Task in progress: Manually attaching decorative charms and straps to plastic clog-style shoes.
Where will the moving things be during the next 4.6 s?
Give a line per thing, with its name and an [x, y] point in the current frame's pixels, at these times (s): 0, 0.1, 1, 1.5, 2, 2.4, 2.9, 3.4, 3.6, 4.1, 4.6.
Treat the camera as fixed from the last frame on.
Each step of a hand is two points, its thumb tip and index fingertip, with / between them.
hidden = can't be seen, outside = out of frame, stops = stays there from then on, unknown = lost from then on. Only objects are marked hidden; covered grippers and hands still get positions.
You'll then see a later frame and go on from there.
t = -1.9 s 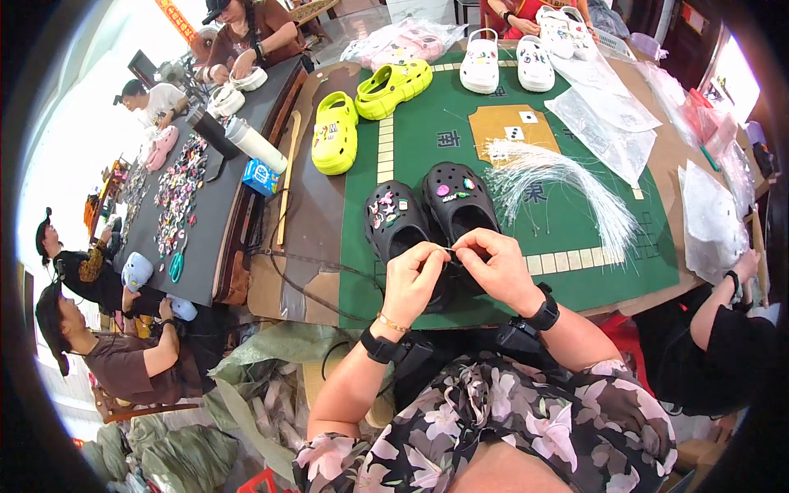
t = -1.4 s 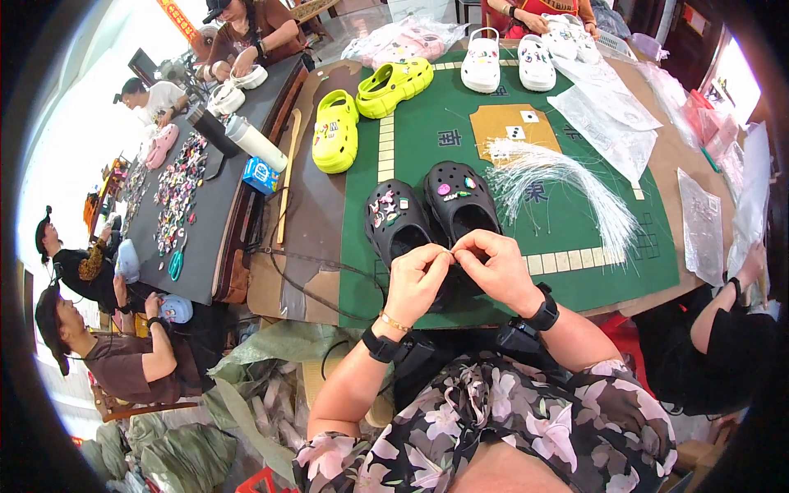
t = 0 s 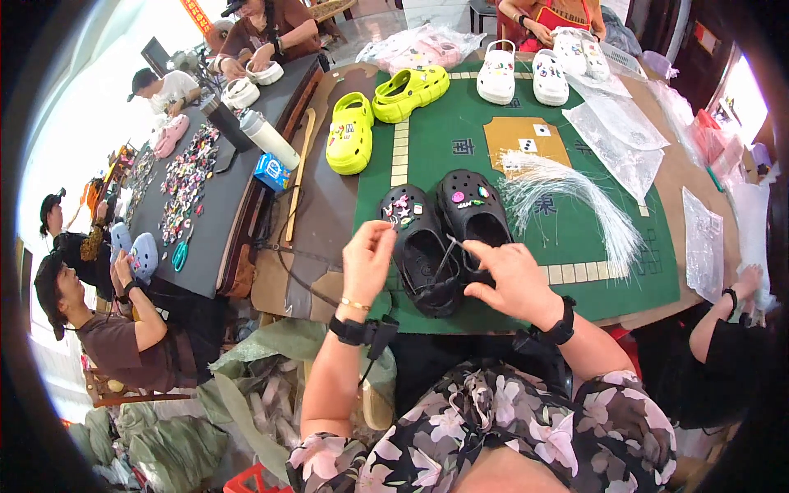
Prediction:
black clog with charms: [417, 246] [417, 246] [560, 103] [590, 128] [586, 134] stops
black clog with charms: [475, 222] [475, 222] [606, 136] [629, 160] [622, 164] stops
lime green clog with charms: [350, 133] [350, 133] [350, 133] [350, 133] [350, 133] [350, 133] [384, 201] [468, 265] [479, 264] [486, 241] [478, 234]
lime green clog with charms: [411, 94] [411, 94] [411, 94] [411, 94] [411, 94] [421, 106] [406, 133] [404, 194] [406, 195] [417, 256] [424, 253]
thin white plastic tie: [444, 261] [424, 298] hidden hidden hidden hidden hidden hidden hidden hidden hidden
left hand: [392, 234]/[390, 229] [365, 234]/[364, 229] [356, 251]/[358, 249] [368, 255]/[368, 253] [369, 259]/[368, 257] [369, 262]/[369, 260] [352, 252]/[349, 246] [428, 235]/[414, 207] [447, 226]/[431, 220] [417, 293]/[403, 283] [432, 290]/[420, 278]
right hand: [470, 291]/[469, 248] [462, 301]/[446, 257] [605, 116]/[603, 92] [564, 120]/[566, 114] [420, 108]/[404, 91] [382, 118]/[363, 101] [405, 169]/[392, 170] [492, 264]/[498, 220] [472, 263]/[492, 225] [487, 224]/[472, 209] [498, 289]/[496, 272]

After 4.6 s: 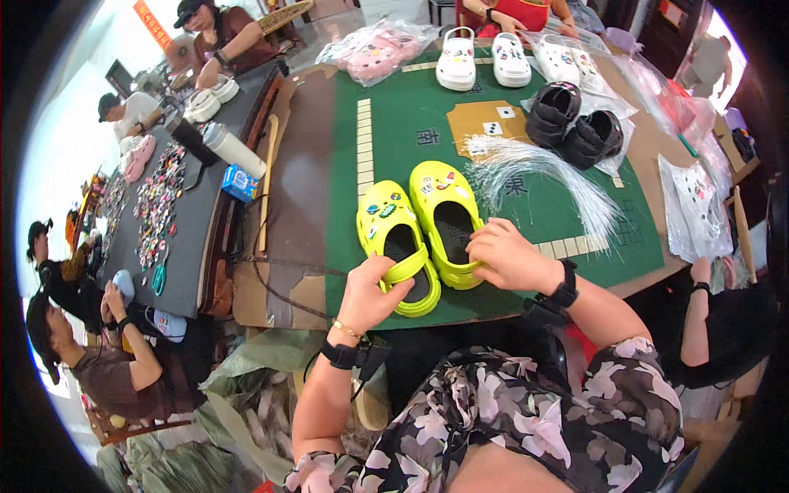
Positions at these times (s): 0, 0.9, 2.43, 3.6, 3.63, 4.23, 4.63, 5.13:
thin white plastic tie: hidden hidden [492, 259] [451, 235] [449, 234] [442, 232] [426, 230] [424, 238]
left hand: [409, 284]/[396, 272] [402, 290]/[396, 264] [338, 230]/[354, 237] [443, 240]/[445, 244] [442, 240]/[445, 243] [433, 240]/[435, 235] [411, 239]/[419, 221] [406, 238]/[411, 221]
right hand: [476, 275]/[472, 258] [516, 230]/[515, 231] [502, 274]/[499, 271] [449, 300]/[445, 295] [451, 298]/[447, 291] [448, 229]/[444, 225] [437, 241]/[437, 233] [435, 245]/[436, 241]

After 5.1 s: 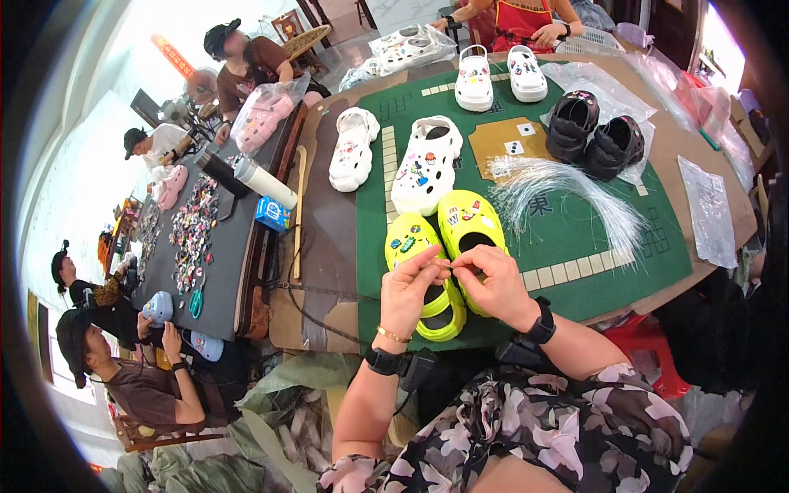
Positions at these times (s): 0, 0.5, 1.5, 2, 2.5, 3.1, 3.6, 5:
lime green clog with charms: [475, 244] [475, 244] [475, 244] [475, 244] [475, 244] [475, 244] [474, 250] [533, 107]
lime green clog with charms: [424, 274] [424, 274] [424, 274] [424, 274] [424, 274] [424, 274] [424, 274] [484, 100]
thin white plastic tie: [449, 265] [449, 268] [449, 271] [452, 273] [449, 273] [451, 282] [468, 284] hidden
left hand: [433, 266]/[438, 248] [436, 269]/[438, 251] [436, 272]/[439, 265] [444, 274]/[447, 270] [442, 275]/[439, 270] [450, 286]/[443, 286] [400, 266]/[384, 251] [376, 282]/[372, 278]
right hand: [460, 272]/[461, 268] [459, 272]/[462, 270] [459, 275]/[463, 273] [459, 277]/[463, 274] [458, 276]/[461, 273] [458, 286]/[460, 280] [485, 267]/[487, 240] [500, 119]/[500, 117]

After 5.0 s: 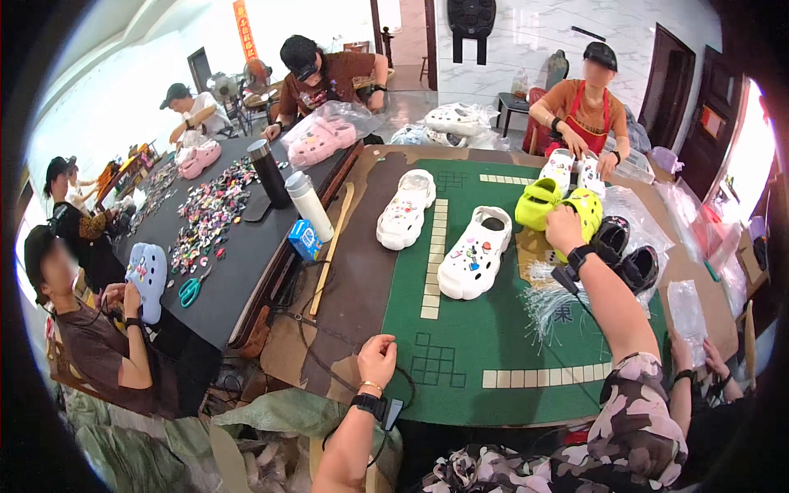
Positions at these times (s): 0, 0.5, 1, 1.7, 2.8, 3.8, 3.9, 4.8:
white clog with colorful charms: [476, 253] [473, 258] [453, 240] [436, 355] [447, 352] [449, 348] [441, 350] [446, 360]
white clog with pink charms: [406, 210] [406, 210] [413, 210] [485, 329] [544, 355] [544, 355] [544, 355] [530, 364]
clear plastic bag: hidden hidden hidden [499, 345] [549, 341] [655, 259] [650, 246] [703, 262]
left hand: [392, 343]/[389, 338] [396, 347]/[395, 344] [397, 349]/[396, 347] [397, 340]/[393, 331] [488, 379]/[482, 345] [485, 400]/[491, 381] [481, 401]/[486, 382] [436, 404]/[431, 396]
right hand: [549, 226]/[549, 223] [473, 208]/[459, 200] [447, 191]/[449, 189] [506, 317]/[508, 311] [520, 310]/[523, 306] [701, 206]/[700, 205] [713, 210]/[714, 210] [513, 380]/[518, 355]

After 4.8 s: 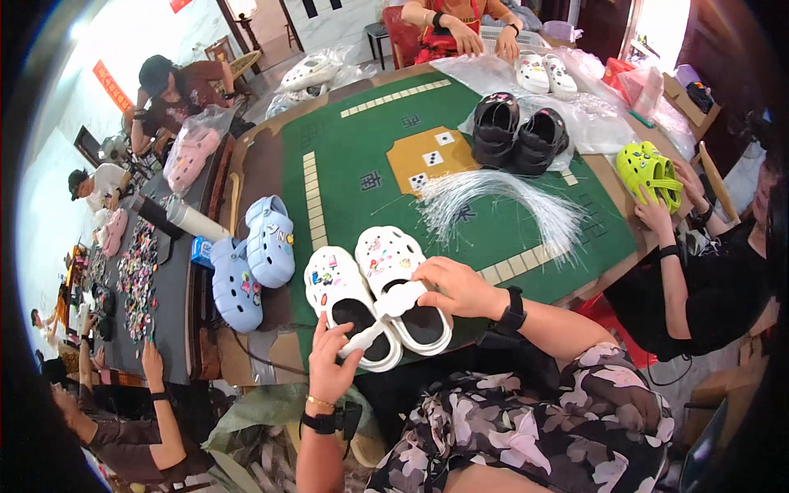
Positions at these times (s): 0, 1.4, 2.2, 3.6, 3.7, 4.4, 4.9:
white clog with colorful charms: [350, 307] [362, 288] stops
white clog with pink charms: [403, 287] [415, 273] stops
thin white plastic tie: hidden [462, 303] [401, 322] [404, 289] [407, 285] [413, 298] [416, 285]
left hand: [359, 353]/[347, 347] [373, 322]/[359, 298] [348, 307]/[347, 302] [399, 265]/[401, 268] [404, 264]/[405, 266] [397, 266]/[397, 272] [412, 260]/[414, 262]
right hand: [420, 303]/[416, 276] [468, 314]/[472, 312] [411, 340]/[419, 338] [422, 334]/[419, 329] [422, 328]/[419, 323] [440, 341]/[437, 335] [428, 323]/[422, 314]

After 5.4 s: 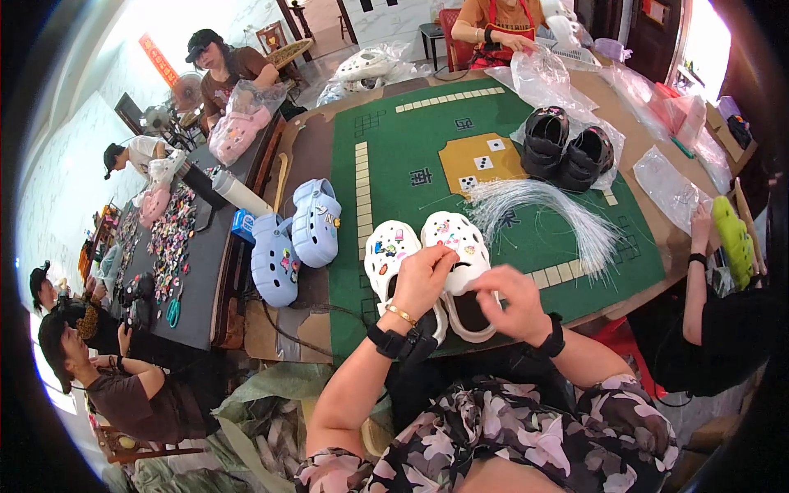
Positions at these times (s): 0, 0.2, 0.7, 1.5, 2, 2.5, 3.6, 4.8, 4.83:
thin white plastic tie: [459, 269] [462, 256] [432, 266] [424, 270] [425, 269] [442, 268] [454, 259] [437, 276] [437, 276]
left hand: [453, 257]/[451, 259] [452, 263]/[452, 261] [423, 267]/[426, 273] [421, 273]/[420, 273] [421, 276]/[420, 277] [441, 279]/[438, 277] [449, 264]/[447, 261] [434, 284]/[434, 280] [434, 284]/[434, 281]
right hand: [479, 297]/[474, 290] [472, 254]/[467, 242] [444, 265]/[440, 262] [432, 275]/[434, 270] [432, 273]/[433, 270] [447, 266]/[446, 265] [460, 263]/[457, 246] [442, 276]/[443, 269] [442, 277]/[442, 270]

